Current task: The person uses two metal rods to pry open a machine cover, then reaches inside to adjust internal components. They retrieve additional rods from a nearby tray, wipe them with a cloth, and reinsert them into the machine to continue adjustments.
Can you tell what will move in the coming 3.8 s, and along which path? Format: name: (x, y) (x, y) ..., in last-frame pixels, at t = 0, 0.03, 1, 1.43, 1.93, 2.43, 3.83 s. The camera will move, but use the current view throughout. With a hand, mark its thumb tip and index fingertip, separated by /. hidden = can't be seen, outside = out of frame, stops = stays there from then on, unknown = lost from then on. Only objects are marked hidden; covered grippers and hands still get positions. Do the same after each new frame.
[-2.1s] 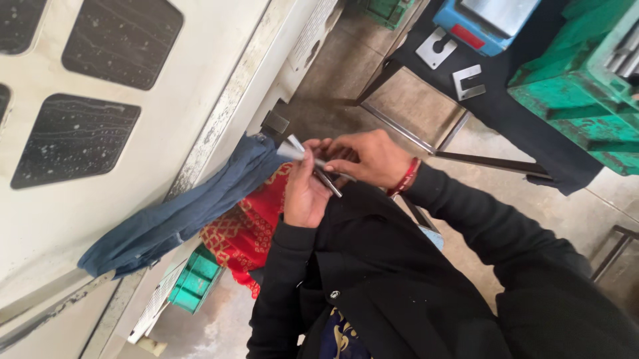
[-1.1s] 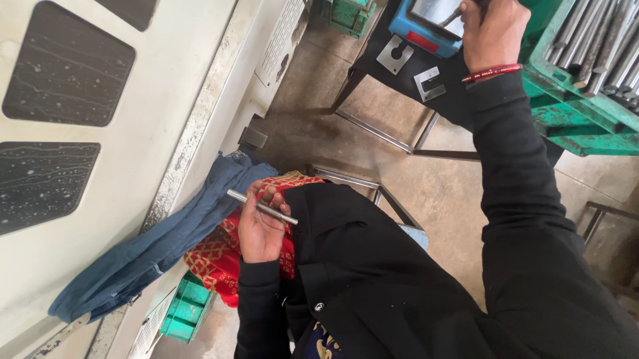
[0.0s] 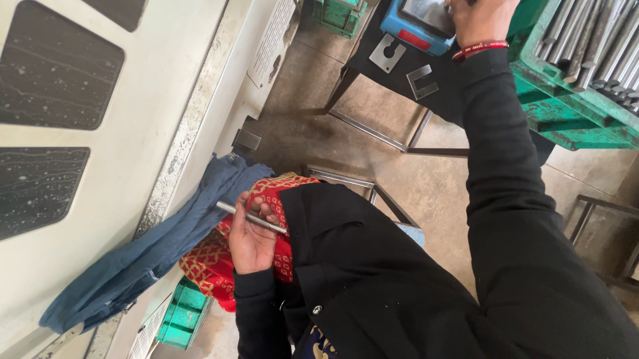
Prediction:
stepped steel rod: (252, 217) (252, 218) (252, 218) (280, 193) (365, 63) (293, 161) (244, 321)
stepped steel rod: hidden hidden (439, 29) (358, 125) (371, 60) (293, 149) (230, 328)
metal gauge plate with keyhole slot: (387, 53) (387, 53) (387, 53) (387, 53) (387, 53) hidden outside
left hand: (237, 206)/(245, 195) (237, 207)/(246, 195) (238, 209)/(246, 198) (272, 186)/(281, 170) (298, 173)/(309, 157) (267, 173)/(283, 153) (239, 301)/(242, 299)

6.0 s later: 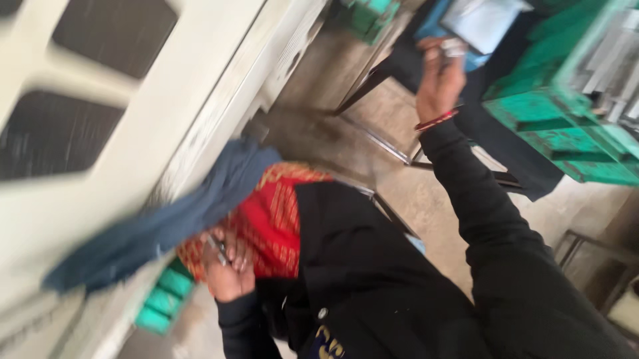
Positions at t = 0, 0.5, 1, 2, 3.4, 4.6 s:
metal gauge plate with keyhole slot: (218, 249) hidden hidden (355, 161) (484, 93) (484, 93)
U-shaped metal gauge plate: (467, 104) (467, 104) (467, 104) (498, 93) (462, 253) (462, 253)
left hand: (207, 236)/(221, 238) (196, 220)/(211, 225) (203, 212)/(220, 218) (314, 186)/(316, 173) (317, 169)/(317, 162) (293, 207)/(306, 190)

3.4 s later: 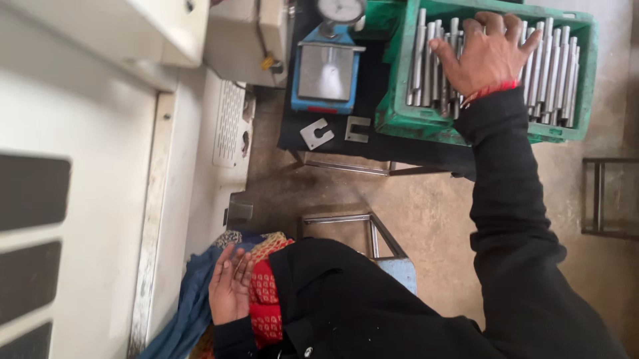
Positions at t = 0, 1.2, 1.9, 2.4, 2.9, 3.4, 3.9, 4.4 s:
stepped steel rod: hidden (342, 169) outside outside outside outside outside outside
stepped steel rod: hidden (343, 164) outside outside outside outside outside outside
left hand: (226, 261)/(231, 246) (209, 315)/(222, 287) outside outside outside outside outside outside
right hand: (438, 45)/(468, 27) (335, 180)/(329, 170) outside outside outside outside outside outside

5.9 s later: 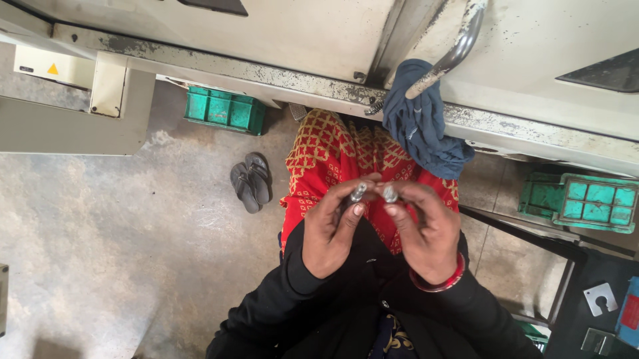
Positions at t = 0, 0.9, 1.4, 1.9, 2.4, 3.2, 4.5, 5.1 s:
stepped steel rod: (355, 195) (341, 189) (356, 210) (352, 215) (357, 214) (445, 168) (470, 185) (450, 197)
stepped steel rod: (391, 196) (353, 191) (366, 209) (361, 215) (367, 215) (452, 159) (476, 165) (457, 177)
blue cloth: (421, 122) (421, 122) (421, 122) (415, 144) (401, 144) (405, 132) (421, 171) (306, 46)
left hand: (362, 207)/(367, 185) (347, 193)/(353, 180) (353, 188)/(360, 180) (346, 194)/(356, 187) (352, 193)/(362, 186) (398, 164)/(385, 146) (367, 204)/(371, 164) (344, 62)/(361, 37)
right hand: (391, 205)/(394, 185) (358, 207)/(361, 184) (375, 181)/(397, 153) (403, 164)/(414, 149) (418, 160)/(411, 147) (426, 166)/(423, 152) (461, 175)/(440, 143) (448, 171)/(429, 174)

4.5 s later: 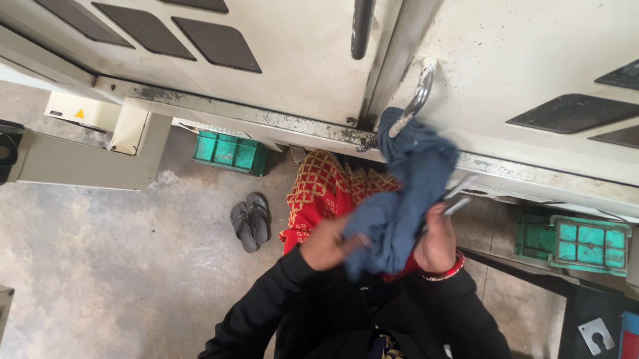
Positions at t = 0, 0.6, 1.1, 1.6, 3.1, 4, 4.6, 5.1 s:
stepped steel rod: (446, 211) (431, 223) (438, 225) (463, 238) (449, 228) (351, 277) (354, 265) (276, 224)
stepped steel rod: (450, 194) (436, 205) (445, 206) (471, 223) (458, 211) (366, 279) (362, 259) (573, 235)
blue cloth: (404, 199) (307, 95) (333, 104) (292, 133) (381, 160) (401, 168) stops
left hand: (357, 228)/(360, 193) (337, 110)/(349, 91) (368, 123)/(381, 113) (238, 137)/(202, 119) (361, 175)/(343, 138) (347, 219)/(372, 230) (364, 255)/(376, 255) (265, 214)/(289, 217)
right hand: (437, 202)/(420, 176) (428, 200)/(412, 203) (434, 203)/(421, 207) (462, 217)/(452, 219) (446, 208)/(440, 209) (366, 265)/(351, 262) (377, 242)/(364, 232) (604, 280)/(542, 258)

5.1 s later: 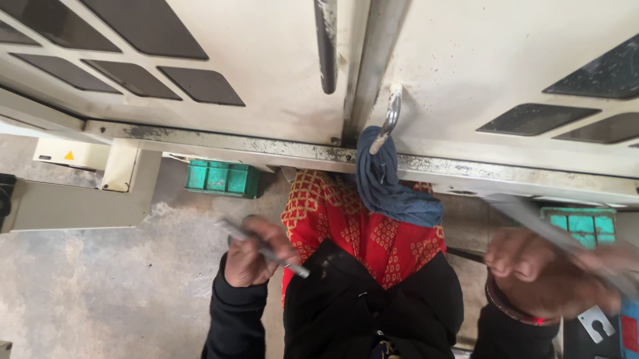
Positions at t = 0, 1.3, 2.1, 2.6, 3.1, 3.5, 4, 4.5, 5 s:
stepped steel rod: (265, 248) (276, 91) (266, 97) (279, 109) (279, 113) (283, 114) (279, 112) stops
stepped steel rod: (549, 232) (386, 114) (393, 124) (399, 120) (401, 121) (404, 126) (402, 125) stops
left hand: (254, 240)/(278, 240) (181, 54)/(316, 6) (175, 62)/(325, 53) (190, 85)/(346, 63) (192, 95)/(341, 69) (198, 99)/(342, 77) (189, 100)/(343, 84) (185, 100)/(337, 88) (178, 101)/(336, 91)
right hand: (584, 273)/(523, 258) (338, 135)/(356, 136) (344, 145)/(363, 147) (344, 141)/(361, 143) (344, 146)/(360, 146) (354, 143)/(361, 143) (352, 149)/(361, 145) (350, 144)/(359, 146) (345, 145)/(360, 145)

